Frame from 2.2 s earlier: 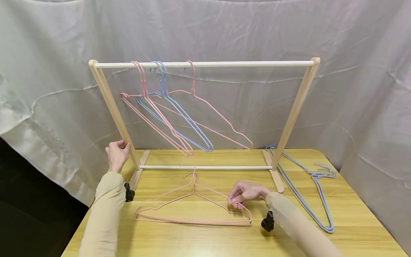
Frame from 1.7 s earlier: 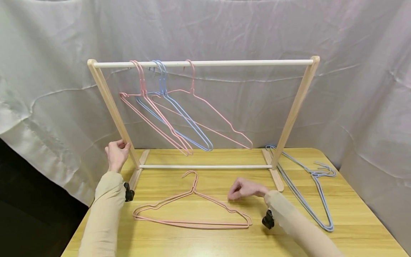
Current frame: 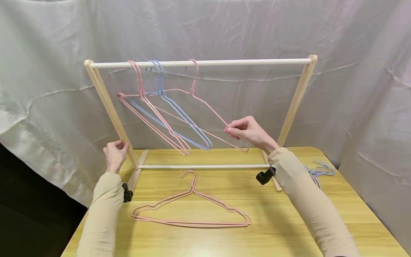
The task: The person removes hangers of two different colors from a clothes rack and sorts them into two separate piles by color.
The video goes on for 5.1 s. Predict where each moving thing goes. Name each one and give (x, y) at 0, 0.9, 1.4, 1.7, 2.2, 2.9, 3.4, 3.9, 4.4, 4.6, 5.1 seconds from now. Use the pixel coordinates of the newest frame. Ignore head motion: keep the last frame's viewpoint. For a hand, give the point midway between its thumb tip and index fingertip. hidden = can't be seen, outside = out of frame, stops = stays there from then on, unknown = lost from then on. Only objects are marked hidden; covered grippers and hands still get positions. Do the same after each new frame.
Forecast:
pink wire hanger: (192, 94) (202, 89) (207, 84) (209, 85) (220, 93) (220, 130) (211, 156) (197, 176) (193, 175) (192, 177) (195, 179)
right hand: (227, 132) (232, 131) (233, 129) (235, 130) (243, 139) (247, 166) (244, 184) (235, 200) (231, 203) (230, 205) (231, 202)

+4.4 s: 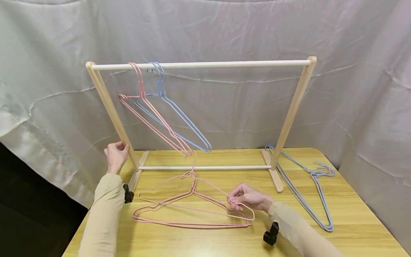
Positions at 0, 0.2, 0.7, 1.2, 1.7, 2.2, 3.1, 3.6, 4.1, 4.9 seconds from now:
pink wire hanger: (193, 176) (193, 178) (195, 180) (192, 177) (190, 189) (190, 194) stops
blue wire hanger: (164, 96) (164, 96) (164, 96) (164, 96) (164, 96) (164, 96) (164, 97) (171, 97) (206, 96) (261, 90)
right hand: (231, 204) (231, 206) (231, 203) (231, 202) (230, 210) (229, 198) (198, 134) (204, 135) (237, 137) (271, 140)

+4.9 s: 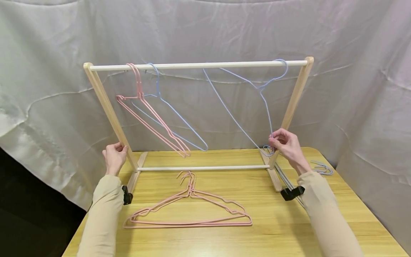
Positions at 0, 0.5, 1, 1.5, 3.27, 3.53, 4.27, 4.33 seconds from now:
blue wire hanger: (259, 90) (278, 85) (298, 100) (328, 124) (316, 166) (312, 172) stops
right hand: (270, 140) (275, 138) (289, 151) (313, 173) (326, 206) unknown

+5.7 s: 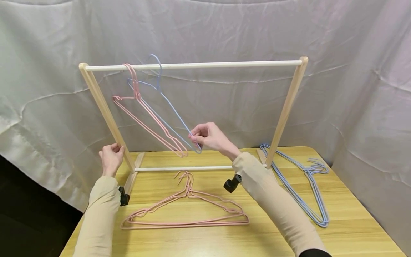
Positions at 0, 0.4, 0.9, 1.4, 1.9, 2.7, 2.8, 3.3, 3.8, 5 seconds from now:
blue wire hanger: (159, 90) (172, 98) (189, 111) (217, 122) (260, 124) (321, 128) (327, 129) (350, 133) (338, 141) (313, 163)
right hand: (191, 140) (202, 146) (220, 158) (245, 167) (276, 170) (308, 176) (311, 177) (323, 181) (328, 188) (322, 206)

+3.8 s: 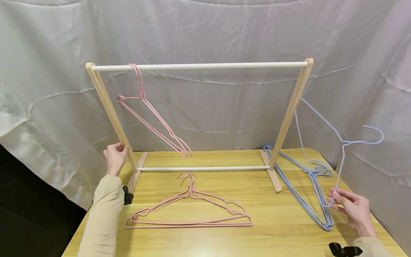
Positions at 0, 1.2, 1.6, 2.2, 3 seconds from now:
blue wire hanger: (344, 143) (317, 165) (312, 173) stops
right hand: (332, 191) (326, 209) (318, 188) (199, 140) (171, 136)

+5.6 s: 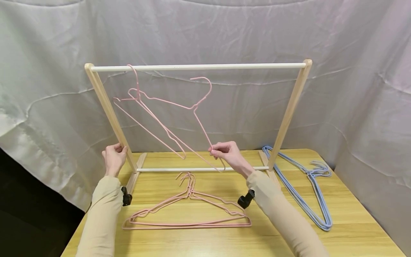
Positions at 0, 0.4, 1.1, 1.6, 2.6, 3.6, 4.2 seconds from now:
pink wire hanger: (193, 109) (201, 125) (202, 153) (195, 182) (190, 195) stops
right hand: (211, 151) (221, 163) (229, 185) (230, 204) (224, 206) (169, 137) (165, 139)

